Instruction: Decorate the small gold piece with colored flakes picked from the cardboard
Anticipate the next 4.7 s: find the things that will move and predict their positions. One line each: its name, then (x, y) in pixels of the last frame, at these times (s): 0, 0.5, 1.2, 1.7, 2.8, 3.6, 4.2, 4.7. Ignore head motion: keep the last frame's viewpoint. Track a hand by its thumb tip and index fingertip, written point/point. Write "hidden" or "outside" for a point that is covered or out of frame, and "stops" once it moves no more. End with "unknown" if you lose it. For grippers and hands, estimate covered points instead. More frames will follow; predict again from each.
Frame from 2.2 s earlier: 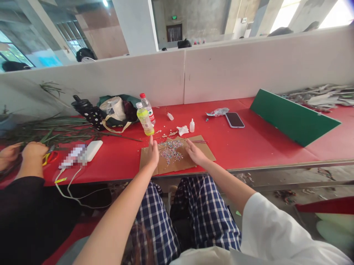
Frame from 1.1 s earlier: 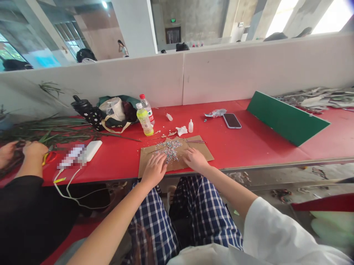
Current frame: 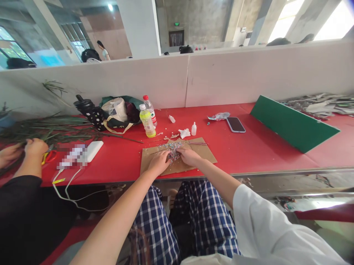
right hand: (176, 158)/(174, 152) (176, 161)/(175, 155) (181, 155)/(181, 151) (180, 156)/(180, 152) stops

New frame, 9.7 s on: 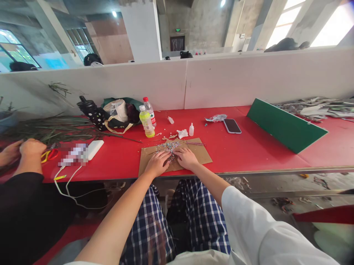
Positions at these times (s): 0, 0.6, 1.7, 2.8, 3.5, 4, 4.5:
left hand: (171, 162)/(171, 155) (171, 163)/(172, 155) (170, 161)/(170, 155) (163, 155)/(162, 153) stops
right hand: (174, 159)/(173, 153) (173, 160)/(172, 154) (174, 159)/(173, 153) (178, 153)/(179, 150) stops

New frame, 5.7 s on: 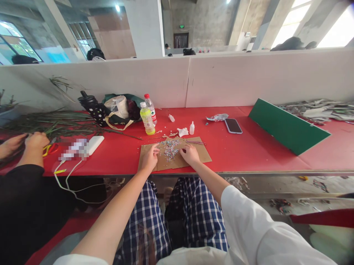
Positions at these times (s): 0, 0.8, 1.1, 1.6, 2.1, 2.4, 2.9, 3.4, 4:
left hand: (159, 150)/(158, 146) (154, 145)/(153, 142) (154, 145)/(154, 144) (155, 147)/(153, 147) (154, 150)/(150, 148) (154, 151)/(150, 149) (153, 150)/(148, 149) (152, 148)/(148, 148) (151, 146)/(149, 146)

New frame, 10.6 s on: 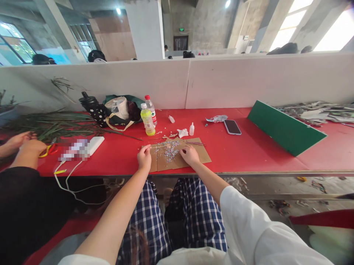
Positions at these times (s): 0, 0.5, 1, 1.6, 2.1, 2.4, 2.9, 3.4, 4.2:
left hand: (150, 146)/(149, 145) (149, 146)/(148, 145) (149, 146)/(148, 145) (150, 146)/(150, 146) (151, 147)/(150, 146) (153, 147)/(153, 147) (158, 150)/(157, 149) (156, 148)/(154, 149) (151, 147)/(150, 147)
right hand: (178, 151)/(180, 148) (178, 150)/(180, 148) (178, 150)/(180, 148) (177, 147)/(177, 144) (176, 141)/(174, 143) (178, 141)/(175, 142) (186, 138)/(182, 138) stops

